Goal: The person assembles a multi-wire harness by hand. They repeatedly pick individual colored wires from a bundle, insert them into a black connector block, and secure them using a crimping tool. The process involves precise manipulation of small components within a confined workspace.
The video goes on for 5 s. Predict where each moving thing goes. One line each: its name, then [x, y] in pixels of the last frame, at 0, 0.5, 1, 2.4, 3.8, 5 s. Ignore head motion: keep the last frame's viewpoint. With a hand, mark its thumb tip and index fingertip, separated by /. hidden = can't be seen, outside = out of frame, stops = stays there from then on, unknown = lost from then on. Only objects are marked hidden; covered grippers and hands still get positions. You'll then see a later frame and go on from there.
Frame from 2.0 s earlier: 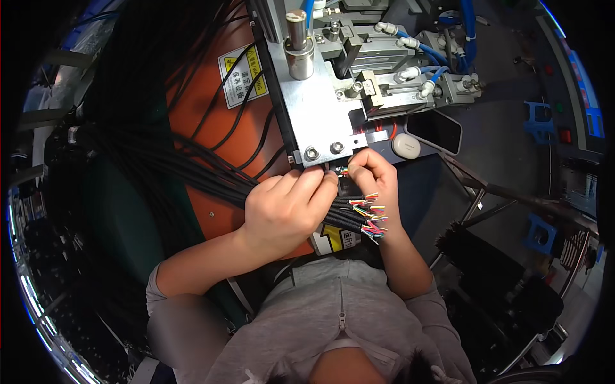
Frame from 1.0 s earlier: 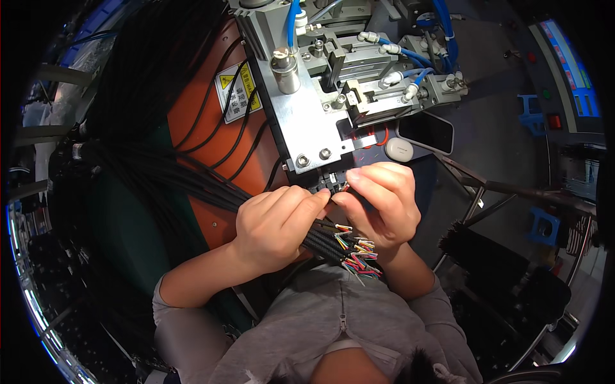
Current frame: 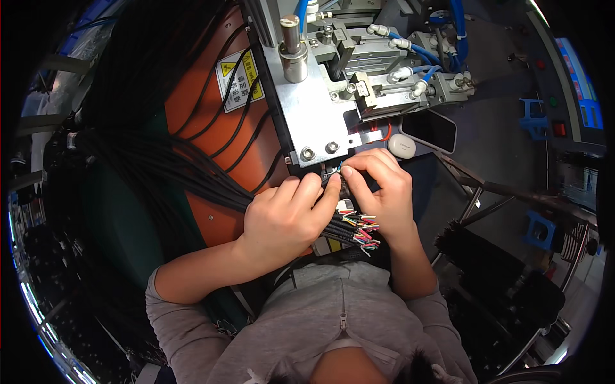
bundle of black cables with colored wire ends: [231, 193] [231, 192] [229, 193] [223, 185] [220, 186] [224, 187]
left hand: [313, 194]/[336, 178] [313, 194]/[328, 175] [306, 192]/[332, 175] [310, 193]/[316, 180] [321, 198]/[317, 193] [316, 186]/[326, 172]
right hand: [345, 169]/[350, 169] [345, 170]/[347, 174] [342, 169]/[348, 171] [342, 167]/[348, 165] [336, 182]/[350, 180] [345, 169]/[344, 173]

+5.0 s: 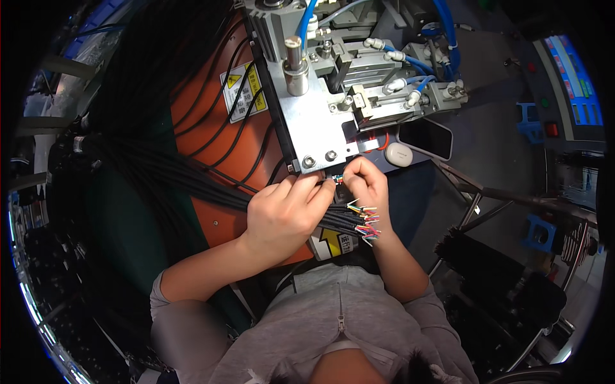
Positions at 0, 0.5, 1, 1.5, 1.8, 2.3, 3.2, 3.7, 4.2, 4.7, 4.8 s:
bundle of black cables with colored wire ends: [229, 194] [226, 194] [223, 190] [228, 195] [235, 201] [235, 200] [225, 200] [226, 197] [229, 199] [234, 207] [235, 208]
left hand: [316, 193]/[325, 180] [314, 207]/[325, 187] [324, 205]/[322, 193] [321, 206]/[328, 191] [317, 201]/[336, 183] [317, 203]/[329, 182] [335, 214]/[339, 185] [326, 211]/[322, 199] [320, 210]/[325, 198] [313, 199]/[335, 183] [313, 206]/[328, 184]
right hand: [343, 177]/[343, 181] [342, 216]/[339, 207] [329, 196]/[332, 188] [349, 194]/[356, 193] [346, 177]/[349, 177] [343, 178]/[344, 181] [347, 206]/[353, 194] [334, 192]/[344, 182] [346, 191]/[356, 189] [343, 178]/[348, 177] [344, 182]/[350, 184]

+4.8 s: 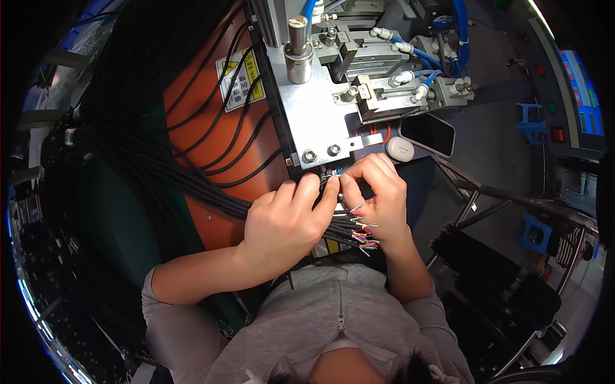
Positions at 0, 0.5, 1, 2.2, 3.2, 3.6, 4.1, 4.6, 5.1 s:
bundle of black cables with colored wire ends: [230, 203] [224, 198] [219, 195] [218, 192] [227, 198] [229, 200] [230, 197] [225, 195] [225, 193]
left hand: [311, 201]/[328, 178] [311, 193]/[318, 179] [334, 214]/[347, 192] [322, 208]/[316, 198] [315, 203]/[332, 184] [317, 200]/[324, 182] [318, 193]/[332, 175] [310, 201]/[321, 179] [312, 204]/[325, 182]
right hand: [344, 177]/[350, 179] [340, 169]/[342, 173] [355, 201]/[361, 187] [334, 201]/[344, 194] [347, 176]/[351, 173] [345, 172]/[350, 174] [340, 168]/[347, 165] [334, 197]/[337, 174] [330, 198]/[332, 175]

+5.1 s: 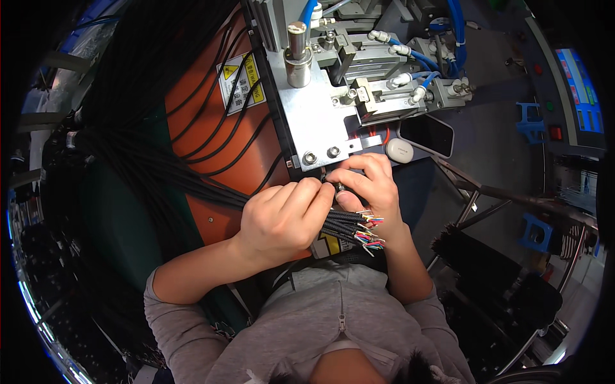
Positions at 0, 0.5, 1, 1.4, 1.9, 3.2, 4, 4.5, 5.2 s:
left hand: [313, 205]/[326, 183] [301, 204]/[307, 191] [325, 216]/[329, 195] [326, 209]/[325, 195] [314, 211]/[337, 191] [304, 202]/[311, 187] [328, 211]/[326, 194] [322, 204]/[320, 196] [321, 205]/[324, 194]
right hand: [330, 199]/[332, 177] [347, 222]/[344, 212] [340, 212]/[352, 192] [339, 195]/[345, 183] [351, 190]/[352, 184] [343, 173]/[348, 168] [339, 193]/[357, 182] [339, 185]/[352, 182] [343, 186]/[357, 184]

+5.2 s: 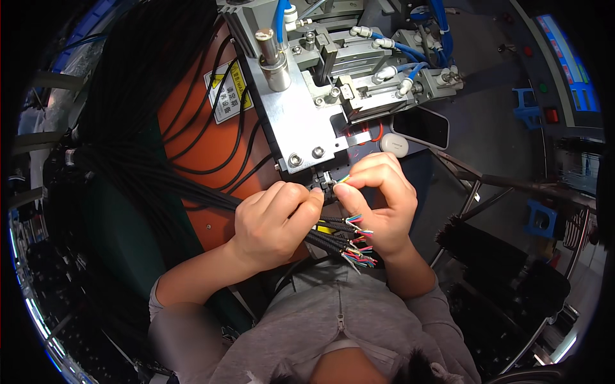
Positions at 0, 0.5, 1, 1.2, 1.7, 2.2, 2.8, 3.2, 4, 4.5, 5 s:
bundle of black cables with colored wire ends: [218, 199] [218, 198] [215, 198] [213, 199] [214, 198] [214, 198] [213, 197] [215, 199] [226, 207] [227, 210] [223, 204]
left hand: [315, 206]/[316, 194] [322, 207]/[317, 194] [317, 205]/[310, 196] [313, 203]/[307, 194] [310, 206]/[314, 202] [312, 207]/[317, 204] [309, 209]/[314, 206] [311, 208]/[317, 200] [312, 207]/[331, 184] [304, 198]/[327, 178] [308, 197]/[318, 180]
right hand: [335, 185]/[348, 183] [332, 197]/[341, 183] [338, 182]/[334, 176] [328, 195]/[345, 184] [330, 196]/[341, 187] [330, 202]/[341, 192] [329, 202]/[344, 196] [333, 195]/[348, 195] [340, 176]/[342, 171] [337, 173]/[343, 174] [334, 175]/[338, 178]

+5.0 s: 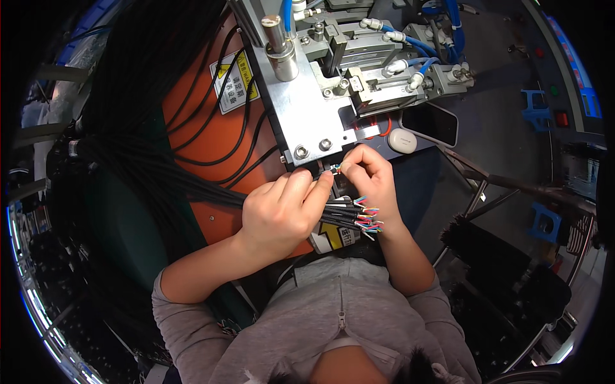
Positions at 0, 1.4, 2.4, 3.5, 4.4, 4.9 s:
left hand: [313, 190]/[324, 174] [324, 197]/[321, 184] [321, 201]/[322, 186] [311, 199]/[325, 175] [302, 195]/[304, 178] [328, 213]/[333, 185]
right hand: [340, 170]/[345, 172] [330, 191]/[336, 180] [343, 192]/[343, 184] [344, 166]/[348, 168] [348, 171]/[352, 158] [338, 211]/[343, 194]

